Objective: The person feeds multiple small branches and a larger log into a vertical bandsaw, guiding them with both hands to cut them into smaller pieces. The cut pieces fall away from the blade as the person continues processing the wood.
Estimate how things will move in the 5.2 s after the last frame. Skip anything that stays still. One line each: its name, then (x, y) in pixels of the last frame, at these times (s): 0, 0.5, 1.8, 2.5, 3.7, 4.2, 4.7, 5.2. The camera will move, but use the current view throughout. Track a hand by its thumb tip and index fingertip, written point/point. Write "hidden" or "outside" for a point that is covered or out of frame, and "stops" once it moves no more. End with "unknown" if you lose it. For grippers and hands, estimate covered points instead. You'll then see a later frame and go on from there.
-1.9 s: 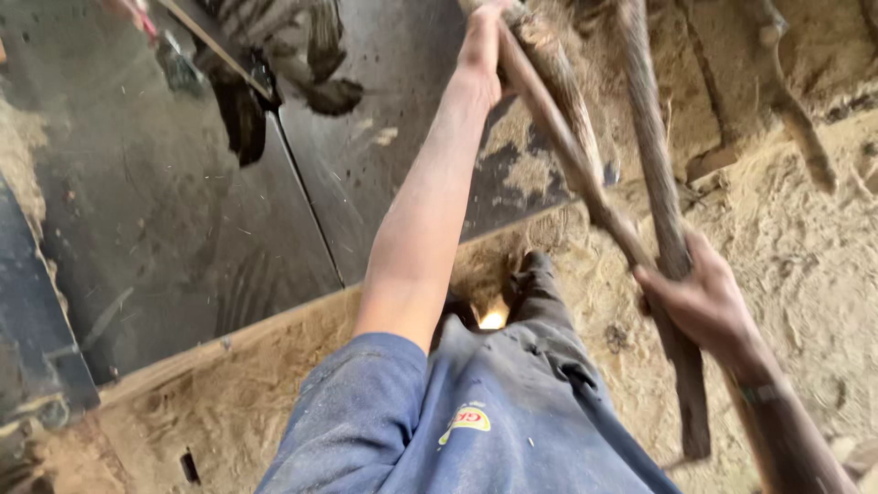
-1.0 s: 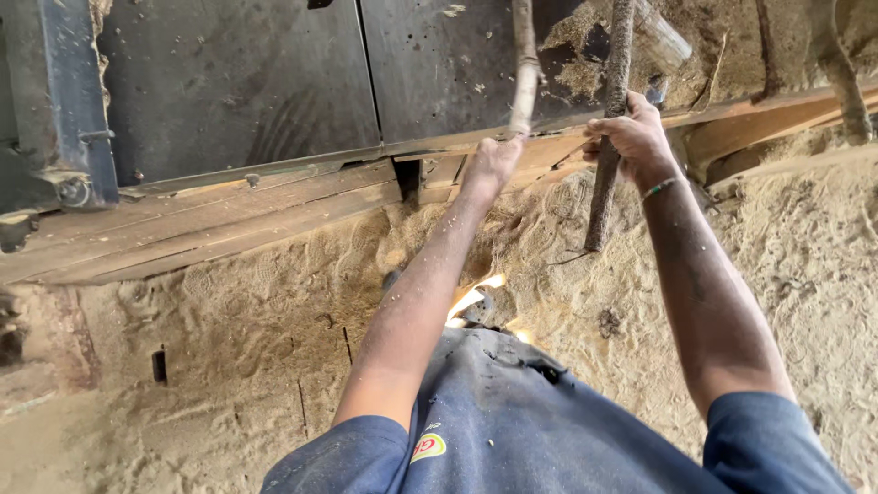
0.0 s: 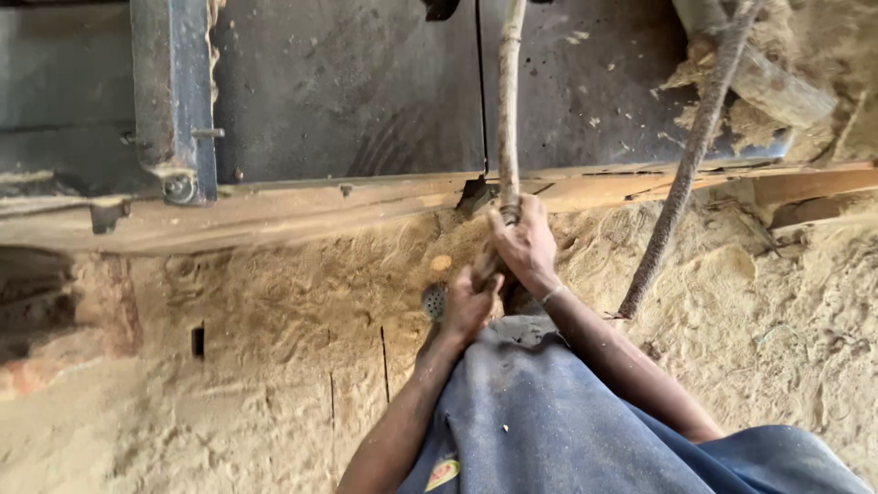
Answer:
thin pale branch: (509, 117) (467, 100) (427, 0) (394, 28) hidden hidden hidden hidden
long thin rough-barked branch: (700, 137) (700, 137) (692, 135) (612, 109) (417, 198) (410, 140) (391, 127) (381, 85)
left hand: (497, 276)/(490, 279) (459, 259)/(456, 272) (498, 77)/(480, 111) (522, 259)/(521, 260) (280, 486)/(286, 440) (304, 353)/(324, 313) (329, 245)/(354, 214) (337, 138)/(361, 131)
right hand: (501, 209)/(518, 201) (464, 186)/(488, 154) (662, 159)/(685, 159) (586, 105)/(585, 128) (406, 220)/(398, 232) (422, 119)/(400, 120) (425, 57)/(400, 66) outside/(406, 9)

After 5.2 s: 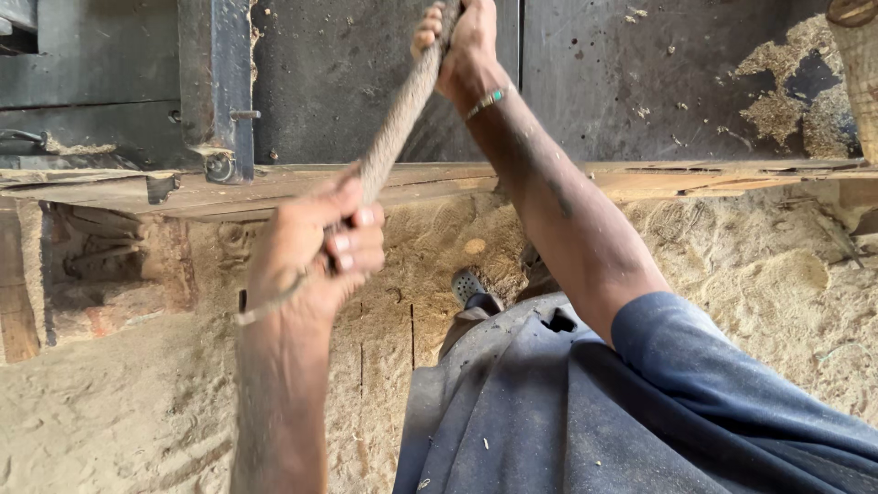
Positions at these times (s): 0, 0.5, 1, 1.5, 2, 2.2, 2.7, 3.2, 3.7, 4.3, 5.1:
long thin rough-barked branch: (409, 103) (498, 88) (554, 87) (551, 57) (606, 27) outside hidden hidden hidden hidden hidden
thick forked log with cut knot: (859, 69) (859, 69) (859, 69) (859, 69) (859, 69) (859, 69) (755, 79) (543, 181) (492, 193) (506, 120) (497, 187)
left hand: (352, 178)/(381, 163) (490, 203)/(515, 222) (571, 196)/(593, 215) (551, 165)/(558, 187) (587, 143)/(569, 136) (594, 168)/(566, 140) (597, 236)/(577, 218) (576, 269)/(539, 210) (523, 290)/(490, 238) (543, 190)/(499, 162) (528, 269)/(511, 233)
right hand: outside/(444, 10) (487, 187)/(507, 152) (568, 246)/(582, 212) (558, 150)/(567, 116) (596, 130)/(617, 99) (756, 86)/(797, 44) (717, 211)/(757, 187) (570, 388)/(598, 336) (520, 416)/(544, 358) (558, 312)/(569, 274) (545, 396)/(566, 342)

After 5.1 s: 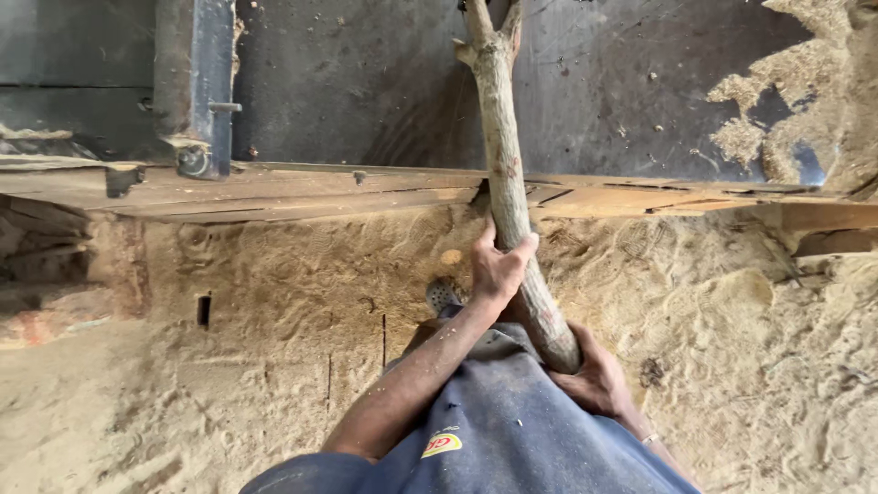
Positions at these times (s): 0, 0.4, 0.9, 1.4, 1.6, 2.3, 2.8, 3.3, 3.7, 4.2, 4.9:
thick forked log with cut knot: (503, 158) (516, 130) (513, 82) (513, 56) (509, 50) (502, 51) (504, 42) (510, 9) outside outside hidden
left hand: (527, 241)/(509, 209) (531, 198)/(507, 172) (521, 171)/(484, 150) (534, 179)/(523, 197) (539, 182)/(521, 204) (528, 122)/(517, 154) (525, 104)/(520, 126) (534, 58)/(531, 66) (537, 10)/(530, 34) (547, 38)/(531, 43) (575, 109)/(570, 100)
right hand: (539, 369)/(557, 318) (530, 334)/(562, 285) (538, 274)/(556, 254) (531, 238)/(552, 204) (519, 218)/(554, 188) (514, 171)/(546, 142) (523, 144)/(550, 124) (515, 70)/(539, 58) (520, 25)/(543, 14) outside (842, 27)/outside

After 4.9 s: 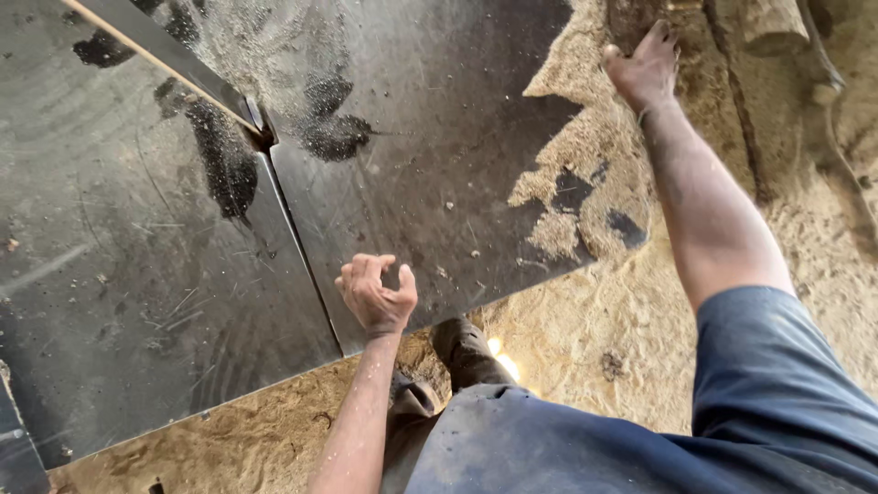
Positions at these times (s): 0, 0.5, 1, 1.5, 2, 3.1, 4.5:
straight brown log: (631, 21) (552, 73) (423, 285) (352, 348) (327, 341) (312, 273) (279, 252)
left hand: (402, 267)/(392, 263) (403, 278)/(395, 276) (466, 428)/(467, 392) outside/(411, 486) outside (385, 387)/(350, 368) (314, 310)/(292, 293)
right hand: (616, 55)/(668, 17) (523, 115)/(533, 114) (465, 493)/(451, 443) outside outside (379, 397)/(383, 388) (322, 302)/(319, 275)

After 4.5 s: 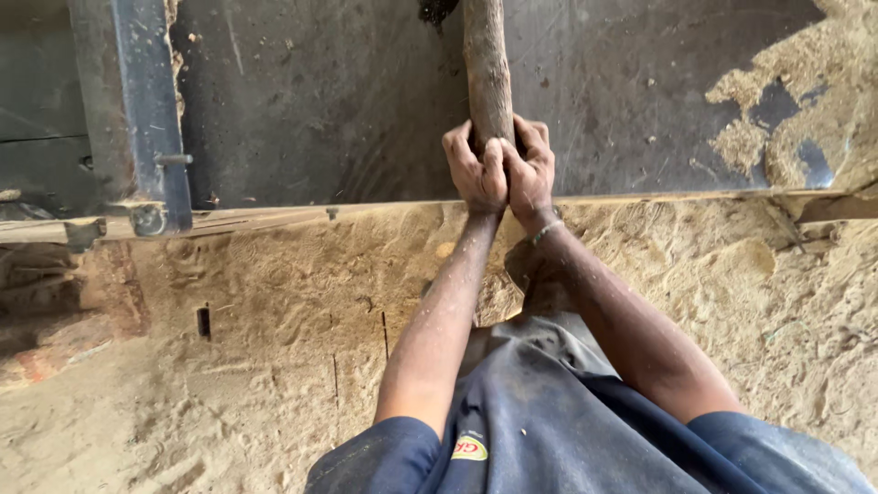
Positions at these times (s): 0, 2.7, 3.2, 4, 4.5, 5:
slender tan branch: hidden hidden (820, 80) (595, 210) (451, 200) (447, 153)
left hand: (493, 142)/(473, 121) (579, 152)/(575, 144) (586, 156)/(577, 157) (514, 353)/(529, 339) (445, 351)/(432, 342) (454, 293)/(442, 286)
right hand: (500, 139)/(506, 113) outside (741, 123)/(797, 105) (543, 309)/(539, 276) (454, 290)/(446, 268) (455, 227)/(450, 215)

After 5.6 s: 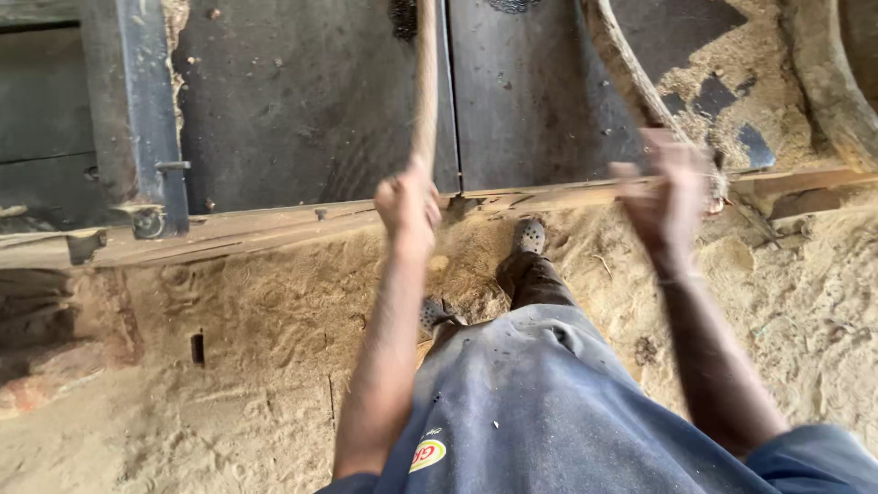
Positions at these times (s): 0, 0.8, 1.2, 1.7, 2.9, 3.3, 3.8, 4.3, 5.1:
curved branch with knobby end: (631, 75) (524, 125) (466, 178) (462, 169) (449, 31) (441, 4) (441, 4) hidden hidden
thick curved forked branch: (830, 82) (830, 82) (830, 82) (830, 82) (830, 82) (817, 106) (747, 173) (575, 311) (478, 149)
left hand: (416, 152)/(427, 163) (508, 233)/(538, 231) (482, 309)/(491, 287) (454, 299)/(464, 262) (429, 138)/(394, 125) (402, 169)/(375, 167) (545, 257)/(528, 239) (595, 379)/(592, 356) (492, 227)/(509, 218)
right hand: (620, 161)/(644, 130) (540, 251)/(565, 232) (499, 305)/(528, 258) (483, 269)/(489, 278) (694, 181)/(703, 162) (828, 222)/(872, 173) (695, 318)/(735, 282) outside/(632, 445) (511, 275)/(532, 223)

